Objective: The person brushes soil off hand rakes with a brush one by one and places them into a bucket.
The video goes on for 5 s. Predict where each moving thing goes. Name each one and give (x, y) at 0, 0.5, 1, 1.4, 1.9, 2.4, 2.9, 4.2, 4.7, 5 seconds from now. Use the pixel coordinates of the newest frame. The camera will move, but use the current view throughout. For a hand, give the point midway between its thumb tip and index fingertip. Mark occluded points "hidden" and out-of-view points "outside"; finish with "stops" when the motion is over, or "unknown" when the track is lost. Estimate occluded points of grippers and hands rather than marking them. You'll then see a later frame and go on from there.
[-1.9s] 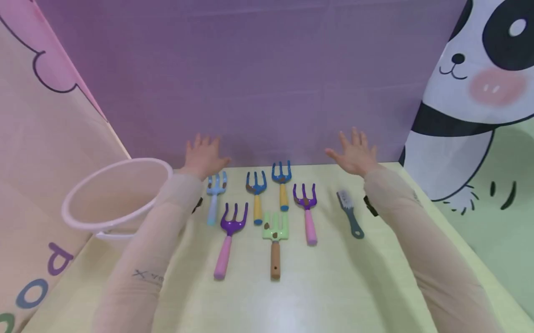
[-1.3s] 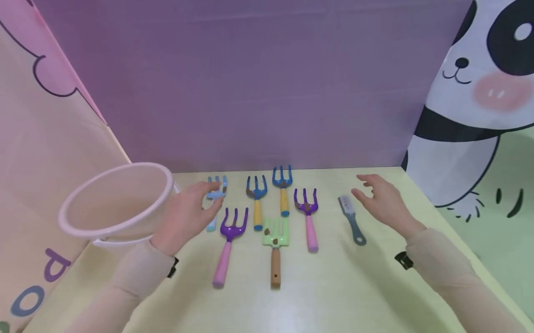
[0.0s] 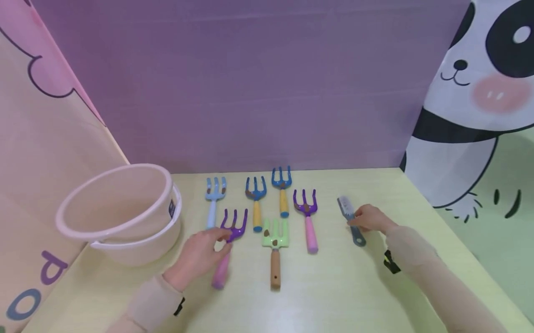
gray scrubbing brush: (350, 218) (349, 219) (346, 219) (345, 218) (345, 218) (346, 215) (346, 211) (330, 208) (329, 209) (327, 211)
left hand: (233, 240) (233, 243) (231, 245) (231, 247) (231, 251) (230, 251) (231, 251) (215, 205) stops
right hand: (354, 224) (354, 226) (352, 225) (351, 225) (349, 226) (347, 224) (348, 217) (333, 212) (333, 213) (330, 216)

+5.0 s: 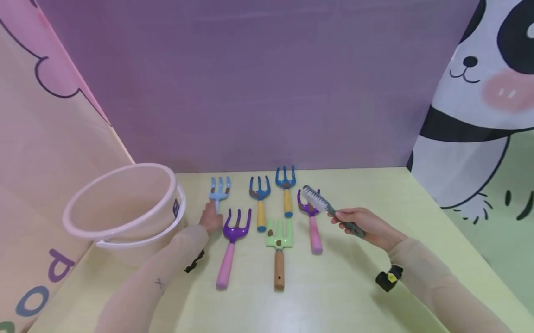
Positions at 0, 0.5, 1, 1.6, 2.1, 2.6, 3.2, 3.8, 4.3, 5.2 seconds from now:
gray scrubbing brush: (331, 211) (333, 209) (332, 210) (334, 210) (332, 209) (329, 209) (319, 206) (313, 206) (310, 208) (304, 210)
light blue hand rake: (217, 202) (215, 202) (213, 202) (219, 198) (232, 204) (242, 210) (254, 215) (265, 220) (269, 222) (271, 223)
left hand: (218, 207) (215, 206) (214, 205) (220, 201) (232, 208) (240, 215) (251, 222) (262, 227) (265, 228) (266, 228)
right hand: (335, 216) (336, 213) (335, 214) (336, 214) (333, 213) (331, 213) (325, 210) (317, 210) (313, 211) (308, 213)

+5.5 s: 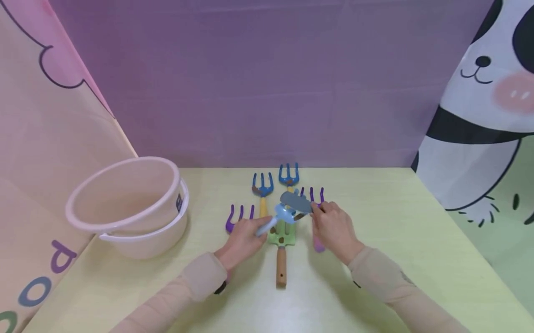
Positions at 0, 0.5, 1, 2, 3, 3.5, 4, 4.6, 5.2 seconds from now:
light blue hand rake: (275, 220) (273, 221) (272, 219) (270, 218) (272, 219) (269, 218) (264, 216) stops
right hand: (314, 209) (316, 207) (316, 206) (306, 214) (307, 207) (307, 208) (315, 214) (316, 217) (312, 222)

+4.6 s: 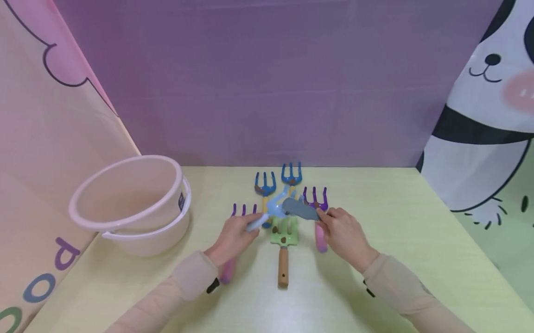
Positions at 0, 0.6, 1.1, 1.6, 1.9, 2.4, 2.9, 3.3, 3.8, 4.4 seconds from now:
light blue hand rake: (265, 216) (266, 214) (265, 212) (266, 212) (264, 211) (262, 209) (263, 211) (257, 208) (248, 191) (246, 195)
left hand: (262, 223) (262, 221) (261, 220) (261, 220) (259, 218) (258, 217) (258, 218) (253, 216) (243, 200) (243, 204)

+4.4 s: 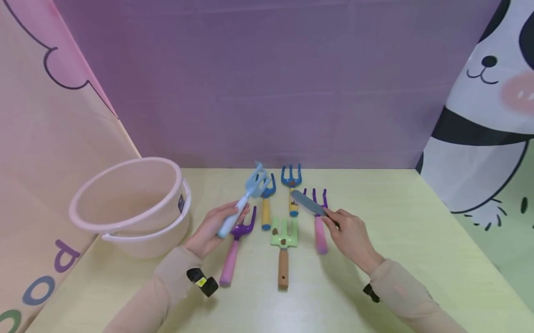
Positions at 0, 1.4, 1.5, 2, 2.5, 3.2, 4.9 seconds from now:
light blue hand rake: (246, 197) (244, 199) (244, 198) (247, 199) (243, 207) (214, 189) hidden
left hand: (242, 206) (241, 209) (241, 207) (240, 211) (235, 216) (205, 201) unknown

